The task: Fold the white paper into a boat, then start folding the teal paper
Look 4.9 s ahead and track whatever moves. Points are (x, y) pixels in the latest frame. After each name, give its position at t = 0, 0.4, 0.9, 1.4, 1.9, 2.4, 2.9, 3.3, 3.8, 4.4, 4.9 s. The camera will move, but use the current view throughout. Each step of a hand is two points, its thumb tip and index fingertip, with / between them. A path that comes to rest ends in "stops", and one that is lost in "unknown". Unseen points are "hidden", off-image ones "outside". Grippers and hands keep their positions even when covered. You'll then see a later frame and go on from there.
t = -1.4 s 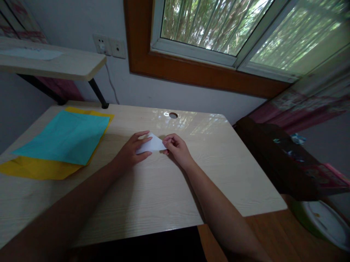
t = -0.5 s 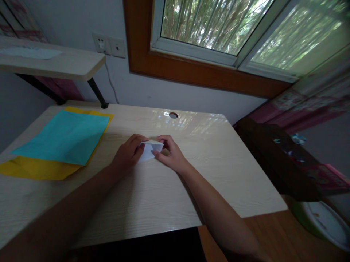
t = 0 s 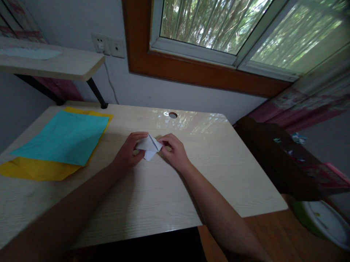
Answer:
white folded paper: (150, 146) (150, 146) (149, 148) (147, 150) (150, 153) (151, 150) (150, 154) (151, 152) (151, 151) (154, 144) (156, 142)
left hand: (143, 150)/(149, 137) (142, 150)/(148, 136) (140, 150)/(150, 140) (145, 151)/(149, 136) (147, 152)/(150, 144) (148, 151)/(151, 142) (144, 148)/(145, 146) (140, 146)/(146, 144) (140, 145)/(145, 143) (139, 144)/(143, 137) (140, 140)/(142, 142)
right hand: (162, 146)/(157, 142) (163, 146)/(158, 143) (162, 152)/(151, 143) (158, 155)/(154, 140) (152, 155)/(155, 140) (152, 154)/(151, 144) (152, 154)/(153, 148) (157, 150)/(161, 145) (158, 149)/(162, 144) (165, 143)/(170, 138) (169, 142)/(170, 134)

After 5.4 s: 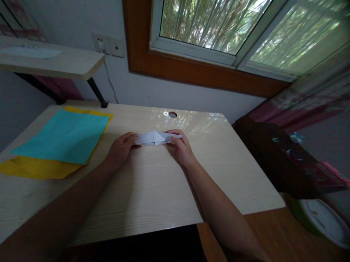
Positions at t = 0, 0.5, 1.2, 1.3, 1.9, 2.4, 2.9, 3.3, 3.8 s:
white folded paper: (154, 138) (154, 136) (149, 142) (147, 142) (150, 149) (152, 152) (152, 151) (146, 153) (146, 156)
left hand: (138, 136)/(140, 138) (136, 135)/(140, 134) (136, 133)/(139, 130) (134, 131)/(136, 129) (141, 139)/(143, 132) (145, 143)/(146, 136) (144, 141)/(147, 138) (141, 137)/(137, 146) (143, 138)/(139, 146)
right hand: (171, 137)/(169, 134) (174, 136)/(167, 133) (165, 144)/(161, 137) (164, 146)/(159, 141) (159, 147)/(161, 145) (163, 146)/(161, 141) (163, 146)/(162, 144) (151, 159)/(152, 149) (143, 169)/(149, 154)

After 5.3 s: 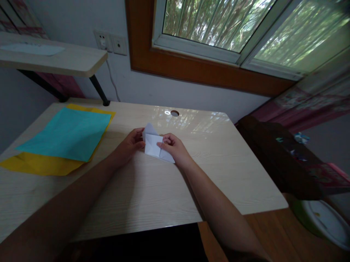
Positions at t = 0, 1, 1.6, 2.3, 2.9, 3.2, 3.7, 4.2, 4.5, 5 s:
white folded paper: (155, 146) (153, 150) (148, 146) (152, 135) (150, 135) (150, 135) (152, 135) (154, 134) (157, 137) (159, 138)
left hand: (146, 143)/(148, 131) (149, 141)/(147, 139) (145, 136)/(142, 136) (136, 128)/(132, 131) (144, 135)/(145, 138) (144, 136)/(145, 136) (143, 134)/(148, 137) (149, 141)/(147, 144) (152, 144)/(150, 148) (153, 145)/(154, 150)
right hand: (158, 144)/(162, 141) (156, 146)/(160, 143) (152, 155)/(152, 146) (167, 137)/(176, 132) (164, 139)/(171, 133) (159, 143)/(159, 146) (161, 142)/(160, 145) (167, 134)/(166, 139) (157, 143)/(157, 145) (166, 136)/(165, 138)

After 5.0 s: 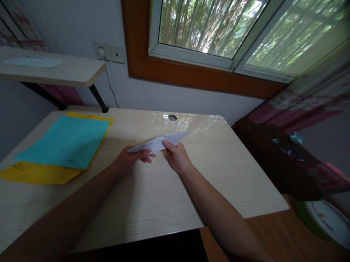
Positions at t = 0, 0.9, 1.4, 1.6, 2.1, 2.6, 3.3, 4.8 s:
left hand: (151, 150)/(153, 155) (148, 147)/(149, 157) (149, 149)/(149, 158) (148, 147)/(150, 157) (143, 141)/(146, 148) (142, 141)/(145, 147) (131, 135)/(130, 136) (127, 133)/(133, 133)
right hand: (164, 141)/(163, 143) (174, 136)/(175, 140) (181, 133)/(182, 140) (182, 134)/(182, 138) (183, 134)/(183, 141) (182, 133)/(179, 135) (177, 133)/(175, 139) (178, 134)/(175, 138)

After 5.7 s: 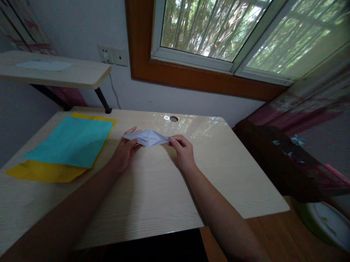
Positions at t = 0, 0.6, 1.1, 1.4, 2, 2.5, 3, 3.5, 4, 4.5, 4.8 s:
white folded paper: (149, 138) (148, 144) (155, 152) (154, 151) (152, 153) (152, 153) (151, 158) (151, 158) (149, 153) (146, 150) (149, 144)
left hand: (138, 138)/(137, 127) (141, 141)/(144, 136) (146, 144)/(147, 138) (150, 151)/(152, 147) (148, 150)/(150, 147) (149, 151)/(149, 145) (150, 154)/(152, 148) (149, 152)/(151, 147) (146, 152)/(149, 148) (150, 154)/(153, 150) (152, 154)/(155, 147)
right hand: (171, 139)/(170, 140) (161, 145)/(160, 141) (160, 147)/(158, 146) (158, 147)/(159, 148) (155, 152)/(159, 154) (156, 150)/(159, 154) (154, 154)/(155, 155) (154, 154)/(156, 155) (157, 148)/(157, 152) (152, 156)/(155, 152) (152, 156)/(155, 148)

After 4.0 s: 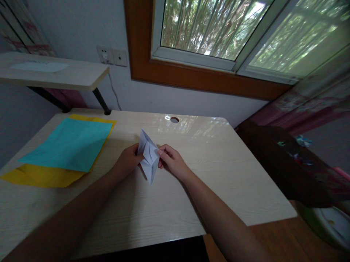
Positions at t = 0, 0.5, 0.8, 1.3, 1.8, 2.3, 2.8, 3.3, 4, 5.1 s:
white folded paper: (149, 156) (146, 154) (148, 147) (149, 149) (149, 151) (148, 151) (147, 156) (145, 156) (154, 145) (145, 146)
left hand: (146, 155)/(149, 150) (150, 157)/(153, 152) (152, 158)/(155, 150) (148, 147)/(147, 151) (147, 148)/(146, 148) (141, 143)/(138, 150) (149, 150)/(149, 146) (141, 142)/(142, 142) (128, 133)/(132, 130) (132, 134)/(133, 140)
right hand: (157, 151)/(157, 155) (152, 160)/(155, 156) (152, 159)/(155, 152) (155, 154)/(160, 151) (154, 157)/(158, 153) (157, 153)/(159, 157) (155, 156)/(158, 160) (153, 157)/(157, 161) (165, 148)/(166, 153) (160, 150)/(163, 142)

